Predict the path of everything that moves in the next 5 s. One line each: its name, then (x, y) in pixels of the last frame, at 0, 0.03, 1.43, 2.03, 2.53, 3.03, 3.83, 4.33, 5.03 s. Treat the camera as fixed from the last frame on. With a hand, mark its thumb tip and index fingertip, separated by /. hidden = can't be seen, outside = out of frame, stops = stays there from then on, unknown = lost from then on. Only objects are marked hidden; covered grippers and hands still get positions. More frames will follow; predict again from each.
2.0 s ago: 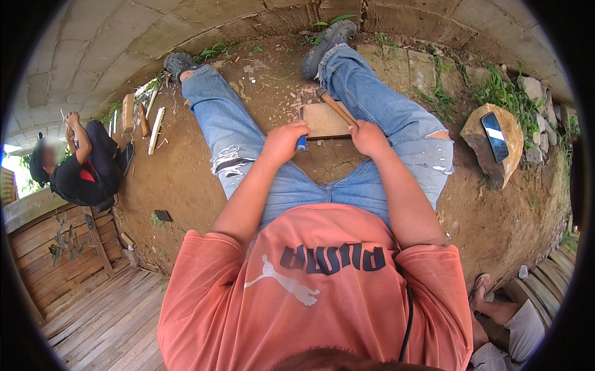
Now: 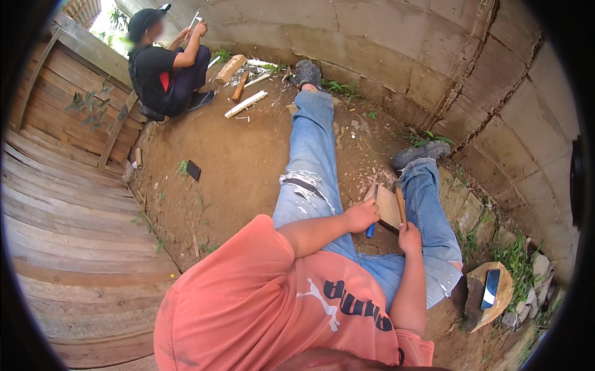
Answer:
claw hammer with wooden handle: (401, 204) (401, 204) (410, 196) (377, 249) (380, 248) (382, 232) (381, 226) (393, 217) (400, 213)
chisel with blue handle: (373, 215) (373, 215) (372, 197) (370, 199) (367, 200) (367, 195) (368, 163) (373, 184) (379, 186)
left hand: (371, 221)/(373, 220) (372, 221)/(373, 220) (372, 201)/(376, 199) (367, 201)/(377, 198) (364, 203)/(374, 199) (369, 199)/(375, 196) (373, 172)/(376, 173) (374, 185)/(379, 183) (373, 182)/(372, 180)
right hand: (402, 223)/(404, 226) (402, 223)/(404, 226) (402, 221)/(404, 227) (399, 253)/(403, 252) (399, 253)/(402, 250) (401, 251)/(404, 247) (400, 246)/(404, 245) (404, 240)/(408, 241) (408, 236)/(411, 240)

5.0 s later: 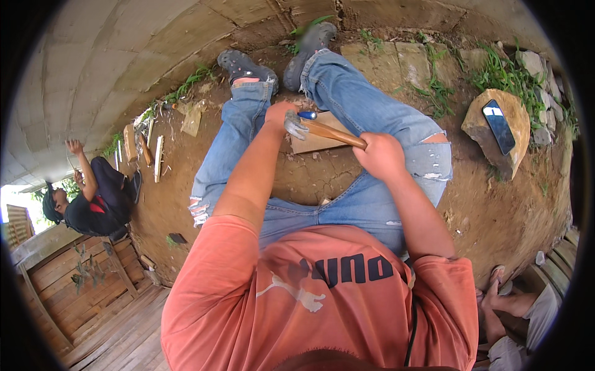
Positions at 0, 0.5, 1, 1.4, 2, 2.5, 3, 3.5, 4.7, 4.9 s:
chisel with blue handle: (303, 115) (301, 114) (276, 103) (261, 131) (257, 133) (264, 132) (279, 134) (270, 126) (267, 104) (270, 99)
left hand: (293, 118)/(292, 116) (291, 117)/(289, 116) (285, 115)/(281, 115) (271, 124)/(272, 126) (268, 127)/(270, 127) (275, 128)/(275, 127) (294, 133)/(288, 133) (283, 127)/(279, 124) (280, 101)/(272, 105) (283, 96)/(272, 100)
right hand: (357, 148)/(364, 148) (356, 148)/(363, 146) (355, 148)/(362, 146) (356, 148)/(362, 143) (351, 153)/(357, 149) (348, 151)/(351, 144) (344, 154)/(345, 145) (351, 151)/(351, 148) (361, 151)/(363, 140) (361, 150)/(363, 140)

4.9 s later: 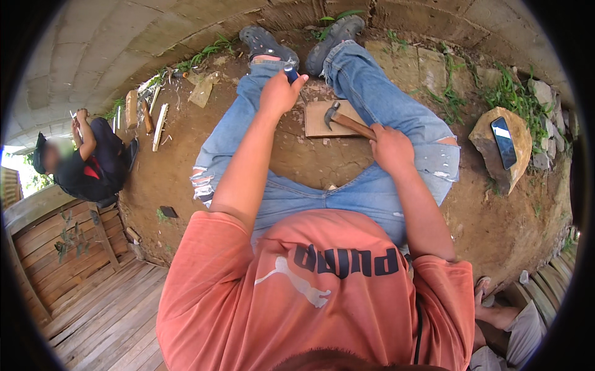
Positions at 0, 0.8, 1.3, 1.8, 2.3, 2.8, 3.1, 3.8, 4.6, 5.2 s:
claw hammer with wooden handle: (353, 125) (354, 125) (353, 124) (353, 124) (354, 125) (354, 124) (362, 114) (374, 166) (363, 148) (385, 121)
chisel with blue handle: (292, 78) (294, 74) (294, 75) (296, 107) (308, 129) (310, 130) (311, 124) (319, 117) (317, 120) (279, 98)
left hand: (306, 77)/(293, 80) (308, 74)/(290, 78) (306, 77)/(297, 76) (303, 108)/(304, 103) (313, 130)/(313, 123) (316, 130)/(315, 122) (319, 124)/(317, 116) (321, 121)/(319, 115) (316, 122)/(318, 111) (286, 97)/(283, 94)
right hand: (373, 142)/(377, 132) (373, 142)/(377, 133) (373, 142)/(377, 133) (373, 142)/(377, 132) (374, 142)/(377, 131) (375, 141)/(377, 130) (381, 138)/(387, 129) (361, 169)/(366, 157) (365, 157)/(374, 151) (384, 142)/(395, 145)

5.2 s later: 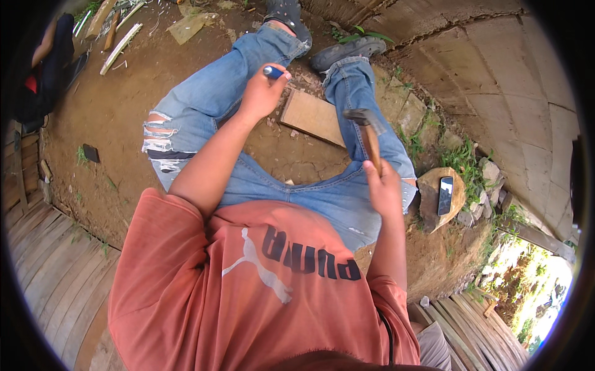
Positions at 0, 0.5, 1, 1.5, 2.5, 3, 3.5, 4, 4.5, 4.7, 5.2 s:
claw hammer with wooden handle: (372, 145) (394, 162) (396, 161) (395, 160) (346, 176) (333, 165) (415, 175) (411, 175) (410, 174) stops
chisel with blue handle: (277, 74) (299, 112) (306, 118) (305, 116) (310, 111) (302, 107) (287, 80) (298, 97) (307, 113) (309, 115) (314, 121)
left hand: (286, 77)/(283, 72) (299, 117)/(304, 106) (300, 123)/(311, 113) (302, 121)/(310, 111) (305, 117)/(314, 106) (301, 114)/(306, 104) (291, 85)/(289, 76) (300, 105)/(302, 94) (306, 120)/(311, 108) (305, 123)/(314, 110) (308, 129)/(318, 118)
right hand: (365, 163)/(370, 167) (391, 172)/(389, 184) (392, 171)/(390, 185) (391, 171)/(390, 184) (342, 173)/(353, 168) (339, 174)/(351, 168) (405, 181)/(401, 191) stops

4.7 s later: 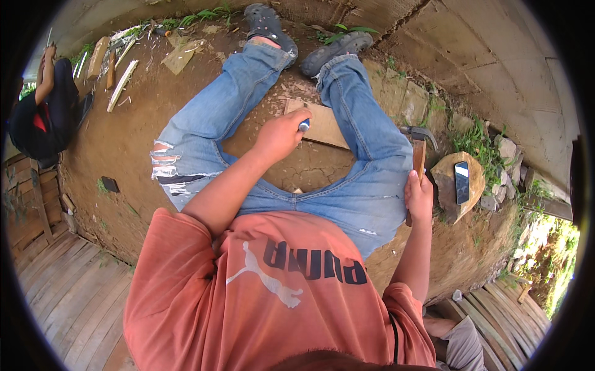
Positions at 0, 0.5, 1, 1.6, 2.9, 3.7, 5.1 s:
claw hammer with wooden handle: (418, 164) (419, 161) (418, 160) (418, 159) (346, 155) (350, 151) (373, 178)
chisel with blue handle: (305, 122) (311, 128) (310, 125) (310, 125) (310, 122) (306, 114) (266, 96)
left hand: (302, 131)/(309, 117) (307, 136)/(314, 124) (306, 134)/(313, 123) (308, 133)/(313, 122) (307, 134)/(315, 118) (306, 125)/(308, 110) (273, 95)/(271, 91)
right hand: (413, 171)/(410, 182) (414, 169)/(411, 183) (412, 170)/(411, 181) (412, 169)/(411, 182) (354, 173)/(362, 167) (354, 162)/(365, 162) (371, 186)/(384, 189)

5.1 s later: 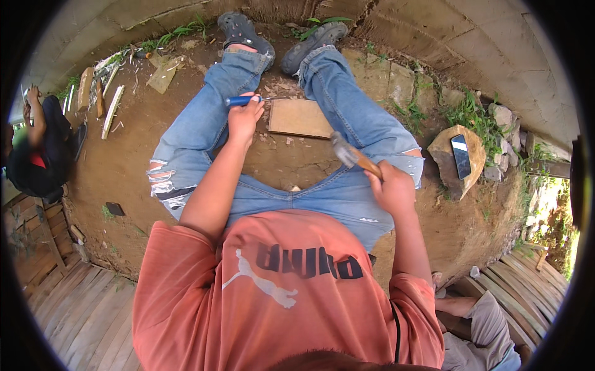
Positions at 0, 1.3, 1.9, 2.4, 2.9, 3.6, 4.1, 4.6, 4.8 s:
claw hammer with wooden handle: (366, 164) (359, 160) (329, 141) (327, 150) (323, 148) (397, 149) (391, 149) (340, 164) (326, 165)
chisel with blue handle: (249, 100) (293, 120) (293, 115) (293, 118) (289, 116) (284, 116) (291, 121) (295, 121) (296, 119)
left hand: (256, 98)/(254, 95) (298, 121)/(295, 113) (296, 122)/(296, 114) (291, 124)/(296, 112) (292, 118)/(291, 110) (291, 121)/(289, 110) (295, 124)/(296, 115) stops
right hand: (366, 173)/(379, 174) (358, 169)/(371, 167) (342, 156)/(351, 149) (337, 162)/(346, 154) (338, 160)/(349, 154) (392, 162)/(392, 173) (388, 160)/(392, 172) (345, 176)/(358, 170) (338, 175)/(350, 166)

